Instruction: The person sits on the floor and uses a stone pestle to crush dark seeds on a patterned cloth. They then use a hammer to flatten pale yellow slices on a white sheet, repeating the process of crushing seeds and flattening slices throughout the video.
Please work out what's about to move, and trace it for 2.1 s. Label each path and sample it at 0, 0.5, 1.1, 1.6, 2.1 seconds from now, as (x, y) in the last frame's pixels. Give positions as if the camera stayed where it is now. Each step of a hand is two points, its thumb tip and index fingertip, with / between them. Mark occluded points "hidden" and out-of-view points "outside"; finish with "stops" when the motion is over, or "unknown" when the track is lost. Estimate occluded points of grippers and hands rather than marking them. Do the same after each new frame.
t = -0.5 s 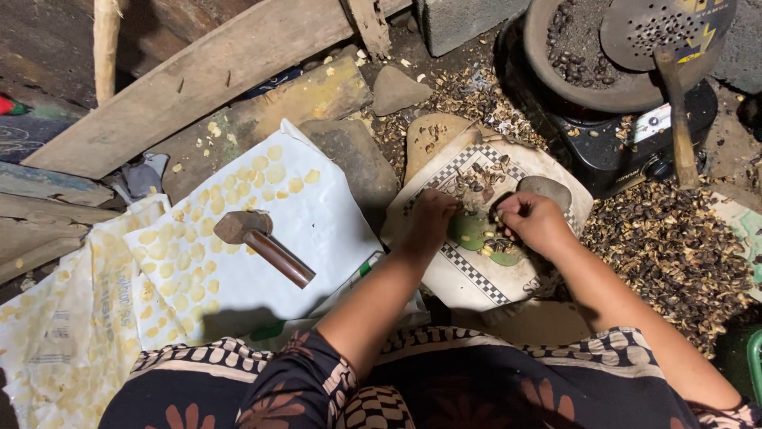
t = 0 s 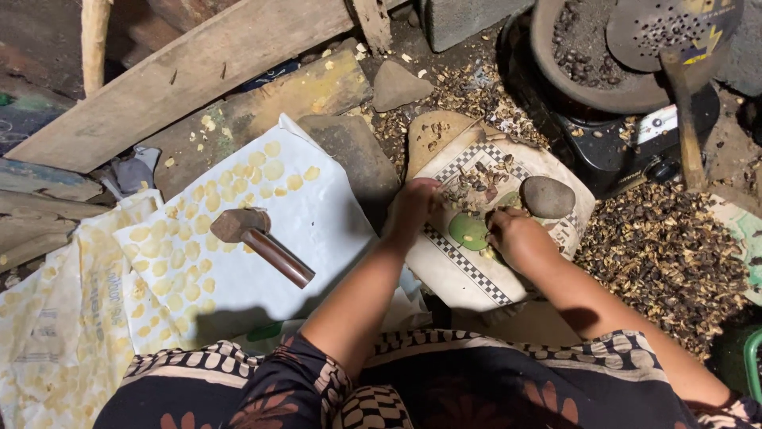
small cracked seed: hidden hidden hidden (484, 239) (502, 236)
left hand: (435, 187)/(441, 188) (428, 200)/(430, 194) (436, 211)/(436, 212) (437, 220)/(443, 213) (435, 205)/(438, 203)
right hand: (490, 237)/(490, 227) (467, 236)/(466, 232) (476, 216)/(473, 212) (484, 257)/(486, 244) (504, 241)/(497, 232)

